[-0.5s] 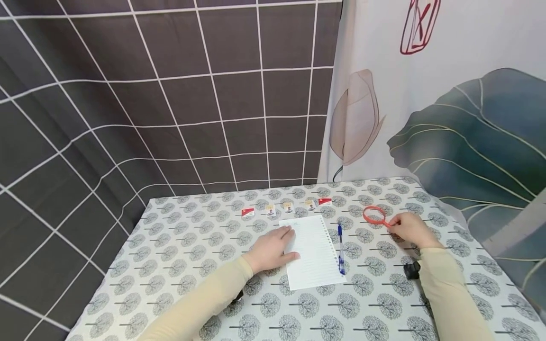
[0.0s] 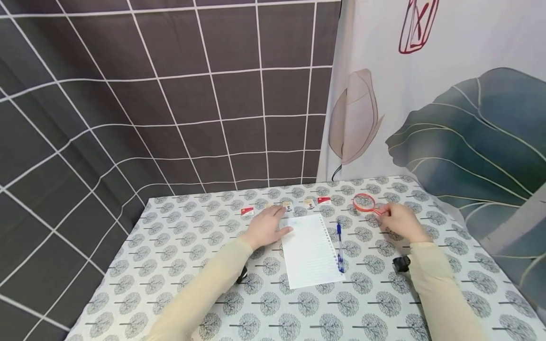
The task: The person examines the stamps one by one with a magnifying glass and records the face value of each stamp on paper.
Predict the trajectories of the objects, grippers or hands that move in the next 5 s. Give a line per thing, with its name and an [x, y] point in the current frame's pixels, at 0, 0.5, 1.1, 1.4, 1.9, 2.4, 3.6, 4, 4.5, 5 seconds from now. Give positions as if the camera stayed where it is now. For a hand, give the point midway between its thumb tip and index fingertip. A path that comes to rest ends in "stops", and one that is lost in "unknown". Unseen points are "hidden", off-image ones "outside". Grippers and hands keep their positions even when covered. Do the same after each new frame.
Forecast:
red magnifying glass: [369, 206] [336, 198] [310, 200] [303, 201] [298, 207] [297, 209] [296, 215] [296, 214] [296, 215] [300, 208]
right hand: [385, 218] [352, 208] [325, 208] [318, 210] [313, 215] [313, 217] [311, 222] [311, 222] [312, 222] [317, 215]

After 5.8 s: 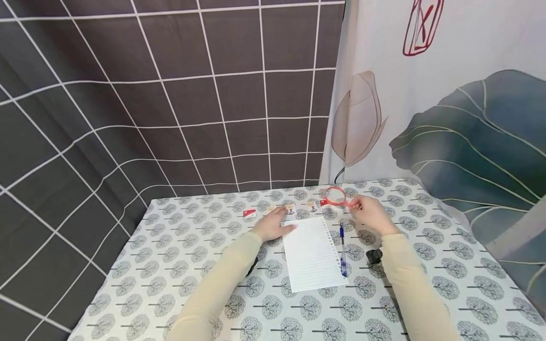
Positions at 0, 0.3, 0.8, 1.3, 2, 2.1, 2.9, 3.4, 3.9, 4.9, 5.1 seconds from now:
red magnifying glass: [340, 199] [363, 202] [384, 210] [384, 218] stops
blue ballpoint pen: [343, 250] [343, 250] [343, 250] [343, 250] [343, 250] [343, 250] [343, 250] [343, 250] [338, 245] [317, 241] [315, 241]
right hand: [354, 210] [378, 214] [398, 224] [401, 231] [401, 233] [400, 229] [371, 216] [352, 230] [346, 230] [332, 230] [334, 232]

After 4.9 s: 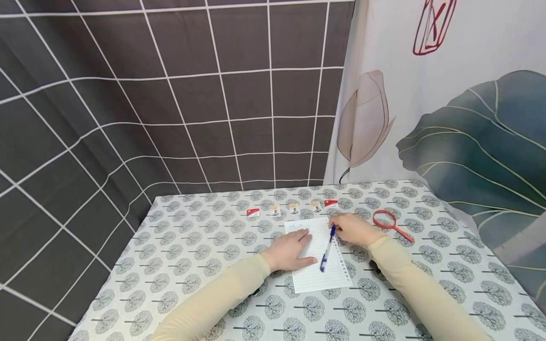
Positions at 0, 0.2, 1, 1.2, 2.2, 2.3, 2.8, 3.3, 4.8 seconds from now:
blue ballpoint pen: [328, 247] [326, 248] [325, 252] [321, 249] [346, 200] [352, 199] [353, 200] [334, 202] [323, 205]
right hand: [337, 231] [339, 232] [340, 237] [340, 239] [336, 216] [337, 213] [332, 209] [318, 215] [311, 220]

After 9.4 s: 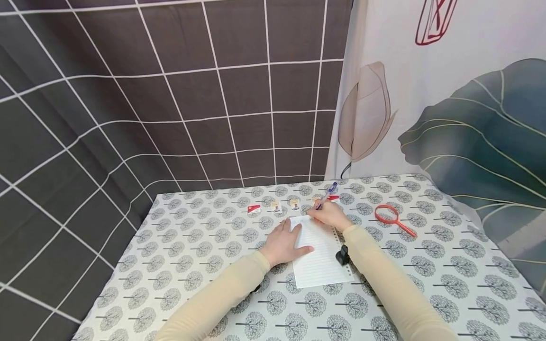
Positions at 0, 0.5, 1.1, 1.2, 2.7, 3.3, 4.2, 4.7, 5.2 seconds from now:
blue ballpoint pen: [327, 197] [326, 197] [330, 196] [330, 196] [366, 207] [372, 219] [365, 236] [365, 240] [364, 244]
right hand: [316, 215] [316, 214] [317, 213] [318, 212] [355, 206] [361, 212] [363, 220] [363, 224] [362, 227]

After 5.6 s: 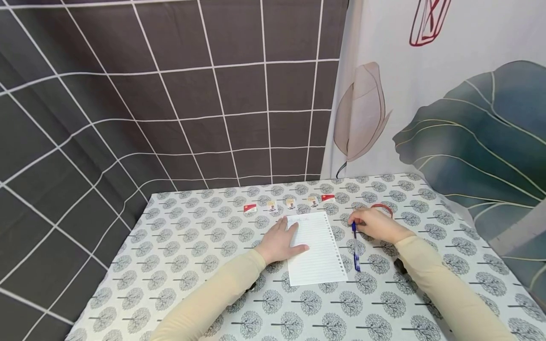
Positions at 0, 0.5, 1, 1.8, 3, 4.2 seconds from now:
left hand: [306, 235] [305, 236] [305, 236] [293, 211] [313, 209] [320, 216]
right hand: [357, 227] [356, 228] [357, 227] [380, 210] [398, 221] [398, 227]

